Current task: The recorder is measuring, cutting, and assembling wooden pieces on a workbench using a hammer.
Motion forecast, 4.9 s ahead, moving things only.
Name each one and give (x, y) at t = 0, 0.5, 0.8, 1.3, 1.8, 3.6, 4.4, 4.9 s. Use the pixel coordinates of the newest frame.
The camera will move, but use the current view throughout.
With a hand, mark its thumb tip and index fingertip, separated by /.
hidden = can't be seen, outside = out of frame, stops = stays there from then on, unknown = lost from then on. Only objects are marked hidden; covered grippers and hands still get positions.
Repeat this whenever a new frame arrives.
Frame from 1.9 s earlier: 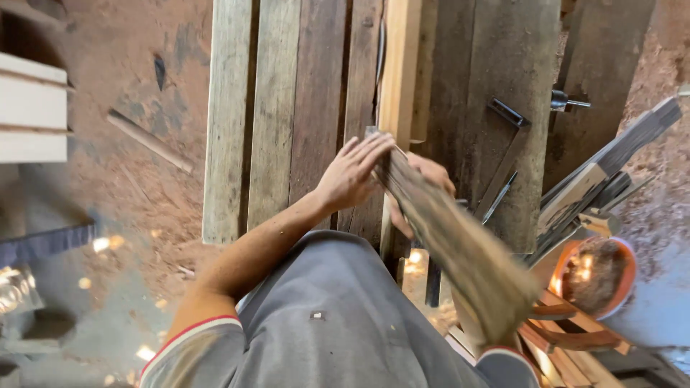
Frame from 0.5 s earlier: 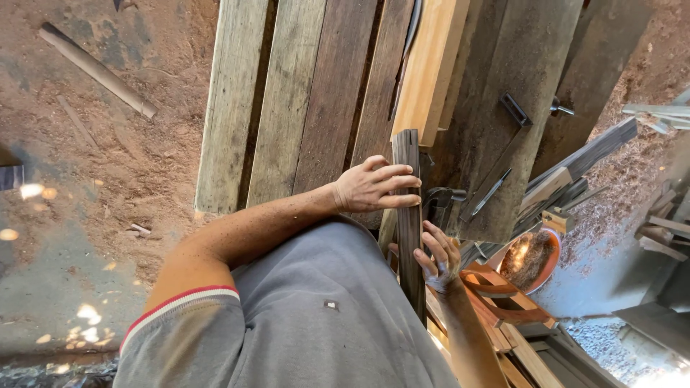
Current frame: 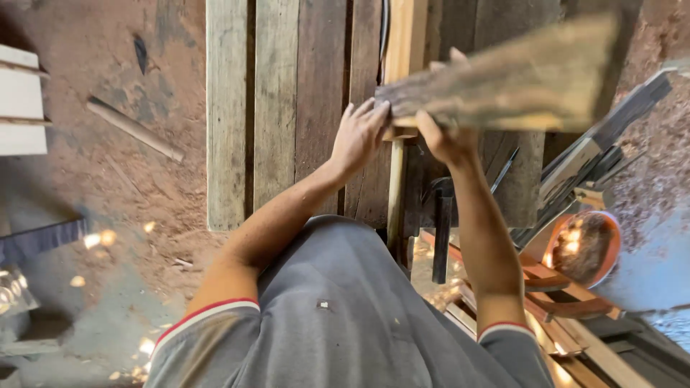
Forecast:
dark streaked wooden board: (485, 88) (424, 20) (415, 17) (413, 11) (411, 13) (393, 8) outside outside
left hand: (387, 124)/(386, 103) (381, 74)/(382, 52) (381, 66)/(382, 52) (382, 64)/(383, 49) (381, 58)/(383, 38) (360, 37)/(383, 12) (371, 32)/(381, 13) (371, 17)/outside
right hand: (424, 113)/(428, 86) (405, 36)/(407, 24) (404, 22)/(411, 7) (400, 17)/outside (405, 11)/(409, 14) outside/(399, 9) outside/(405, 4) unknown

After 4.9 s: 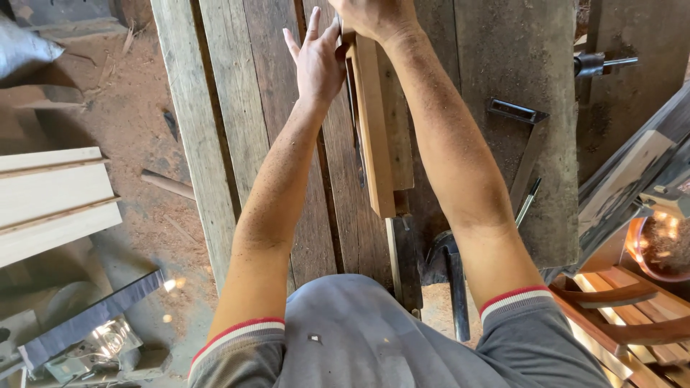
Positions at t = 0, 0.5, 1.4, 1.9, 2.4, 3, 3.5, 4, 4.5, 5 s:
dark streaked wooden board: (341, 16) (352, 6) (246, 200) (278, 202) (247, 207) (251, 207) (251, 207) (251, 207) (252, 197) (418, 247)
claw hammer with dark handle: (456, 285) (456, 285) (474, 275) (485, 299) (484, 369) (466, 375) (468, 372) (472, 365) (484, 278) (484, 297)
left hand: (336, 39)/(339, 15) (337, 50)/(341, 16) (246, 184)/(242, 177) (263, 184)/(274, 161) (278, 189)/(224, 189) (425, 260)/(439, 257) (416, 266)/(433, 260) (423, 259)/(433, 259) (295, 203)/(253, 198) (384, 251)/(363, 228)

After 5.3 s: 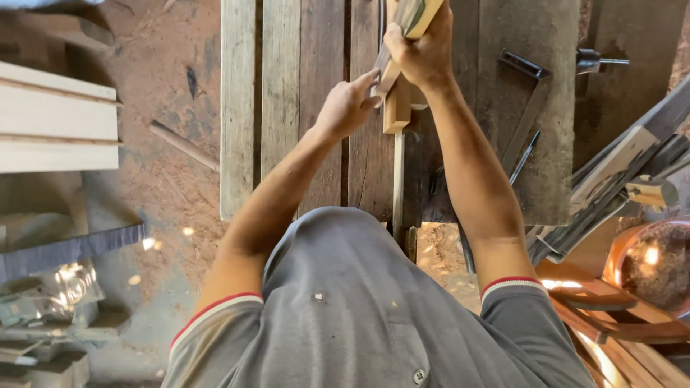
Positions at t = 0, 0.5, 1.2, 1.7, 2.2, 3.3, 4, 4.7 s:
dark streaked wooden board: (408, 30) (404, 20) (404, 6) (397, 14) (415, 15) (402, 29) (399, 26) (396, 23)
left hand: (378, 97)/(378, 74) (387, 70)/(384, 61) (383, 66)/(384, 52) (384, 62)/(384, 55) (383, 82)/(383, 77) (382, 73)/(382, 57) (383, 71)/(379, 58) (375, 60)/(381, 44)
right hand: (397, 25)/(407, 3) (390, 20)/outside (394, 6)/outside (391, 3)/(396, 12) (399, 39)/(400, 31) (393, 38)/(397, 23) (390, 33)/(397, 16) (389, 24)/(392, 27)

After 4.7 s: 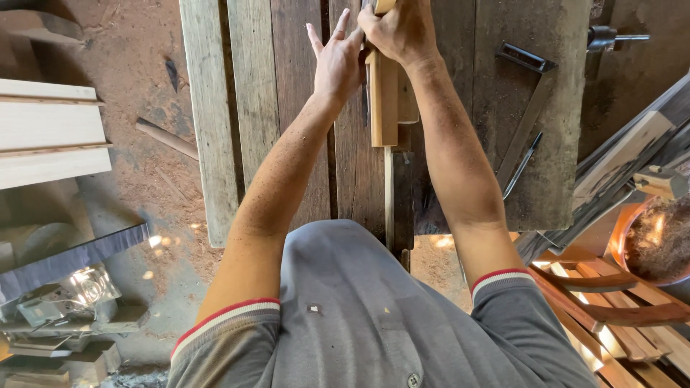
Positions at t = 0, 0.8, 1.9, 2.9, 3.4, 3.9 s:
dark streaked wooden board: (377, 9) (369, 6) outside outside outside (373, 142)
left hand: (357, 47)/(363, 28) (366, 37)/(367, 18) (361, 22)/(366, 1) (357, 9)/outside (353, 13)/outside (320, 44)/(353, 57)
right hand: (371, 5)/(374, 8) outside/(382, 13) outside unknown

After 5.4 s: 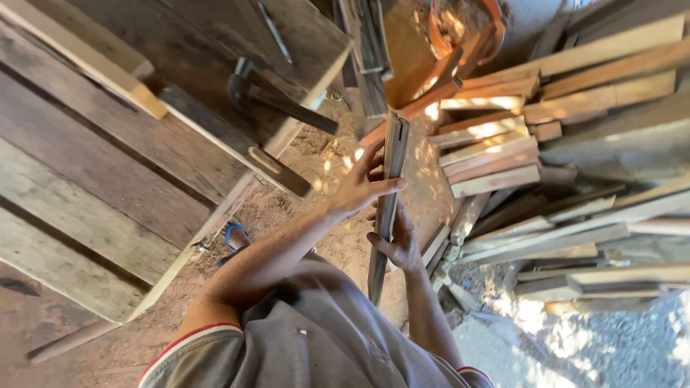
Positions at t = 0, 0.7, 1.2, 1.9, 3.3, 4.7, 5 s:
dark streaked wooden board: (388, 205) (490, 244) (535, 288) (556, 298) (475, 163) (364, 351) (364, 351)
claw hammer with dark handle: (278, 101) (278, 101) (278, 101) (278, 101) (278, 101) (384, 85) (394, 113)
left hand: (401, 187)/(387, 138) (484, 232)/(464, 180) (532, 281)/(522, 235) (555, 299)/(546, 254) (324, 165)/(304, 147) (360, 170)/(309, 172) (363, 170)/(312, 171)
right hand: (369, 238)/(384, 194) (432, 262)/(446, 229) (484, 277)/(459, 265) (497, 293)/(469, 282) (446, 163)/(450, 141) (407, 126)/(405, 119) (432, 148)/(423, 133)

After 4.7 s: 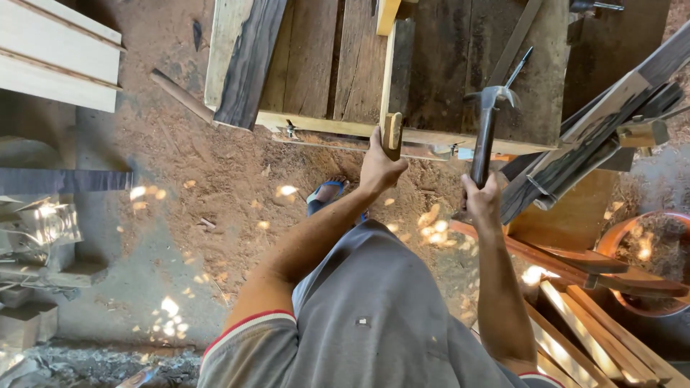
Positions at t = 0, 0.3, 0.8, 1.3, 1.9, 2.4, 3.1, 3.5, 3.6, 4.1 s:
dark streaked wooden board: (254, 48) (254, 48) (254, 48) (254, 48) (254, 48) (254, 48) (254, 48) (254, 48) (254, 48) outside
claw hammer with dark handle: (485, 138) (463, 143) (433, 155) (452, 142) (461, 162) (622, 167) (456, 129) (459, 128) (463, 126) (457, 114)
left hand: (400, 161)/(372, 123) (401, 160)/(374, 123) (403, 154)/(375, 121) (400, 157)/(371, 122) (396, 159)/(370, 119) (400, 152)/(372, 117) (401, 155)/(365, 119) (404, 160)/(369, 118) (399, 146)/(369, 106) (284, 42)/(259, 9)
right hand: (465, 179)/(470, 176) (458, 192)/(465, 181) (452, 201)/(463, 185) (451, 190)/(457, 186) (457, 205)/(460, 203) (505, 205)/(511, 198) (455, 175)/(466, 168) (464, 161)/(480, 152) (463, 159)/(481, 148) (427, 102)/(454, 69)

